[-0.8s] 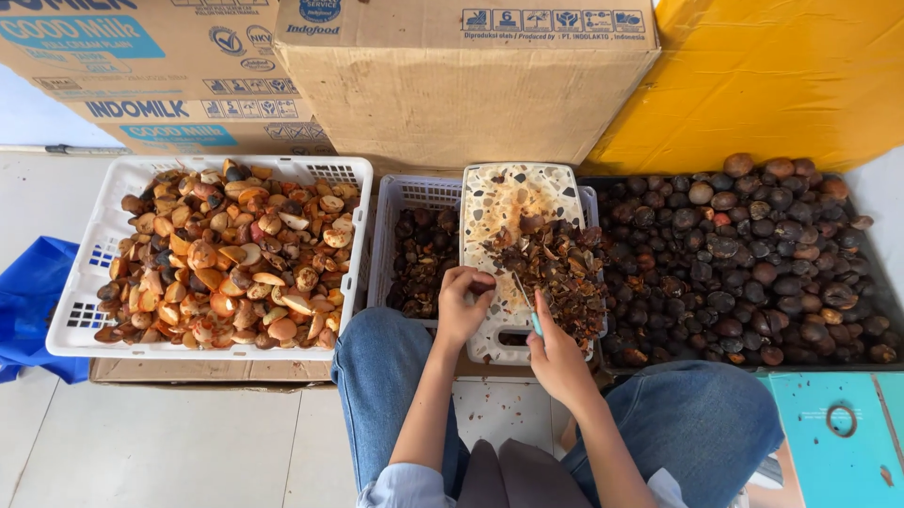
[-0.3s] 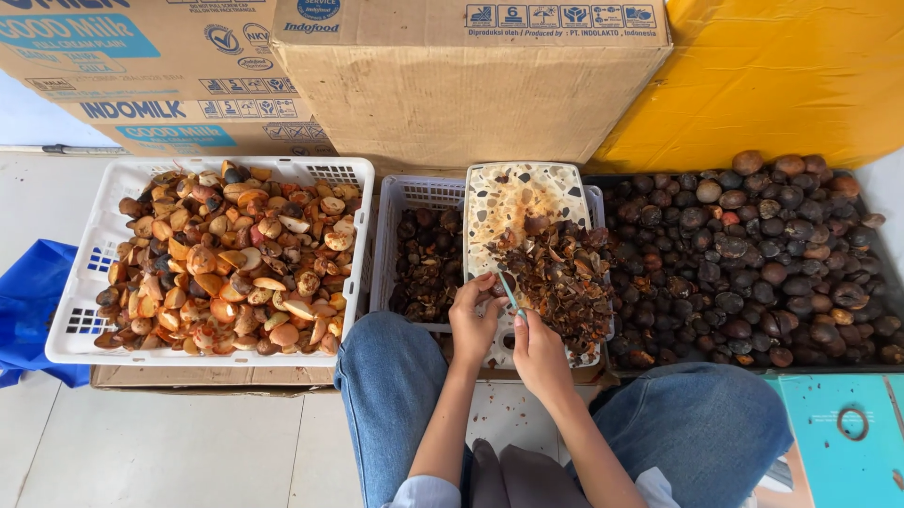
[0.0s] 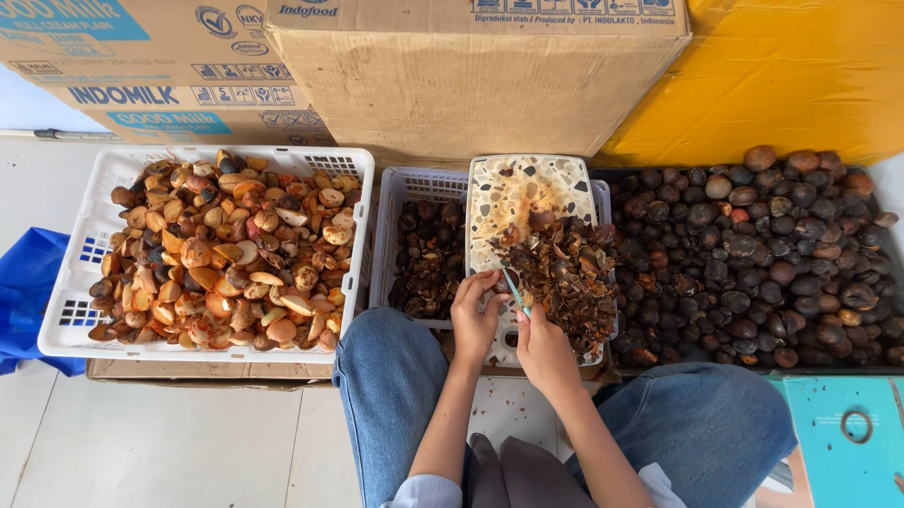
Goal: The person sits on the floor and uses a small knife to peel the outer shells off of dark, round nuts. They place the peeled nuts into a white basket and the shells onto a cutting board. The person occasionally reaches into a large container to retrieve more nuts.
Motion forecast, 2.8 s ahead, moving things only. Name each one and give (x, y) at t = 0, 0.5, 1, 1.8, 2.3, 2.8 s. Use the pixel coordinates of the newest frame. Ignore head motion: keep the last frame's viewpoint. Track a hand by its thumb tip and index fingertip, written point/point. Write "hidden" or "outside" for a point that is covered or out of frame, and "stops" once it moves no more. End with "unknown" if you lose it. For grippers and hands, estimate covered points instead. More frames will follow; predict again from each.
partly peeled brown nut: (493, 291) (495, 291) (496, 288) (489, 272) stops
left hand: (506, 292)/(497, 276) (509, 293)/(501, 277) (507, 290)/(497, 277) (484, 280)/(480, 267) (492, 280)/(484, 260) (502, 281)/(490, 266)
right hand: (522, 316)/(528, 316) (517, 315)/(530, 315) (515, 304)/(527, 307) (513, 317)/(527, 313) (537, 322)/(535, 301) (539, 323)/(539, 289)

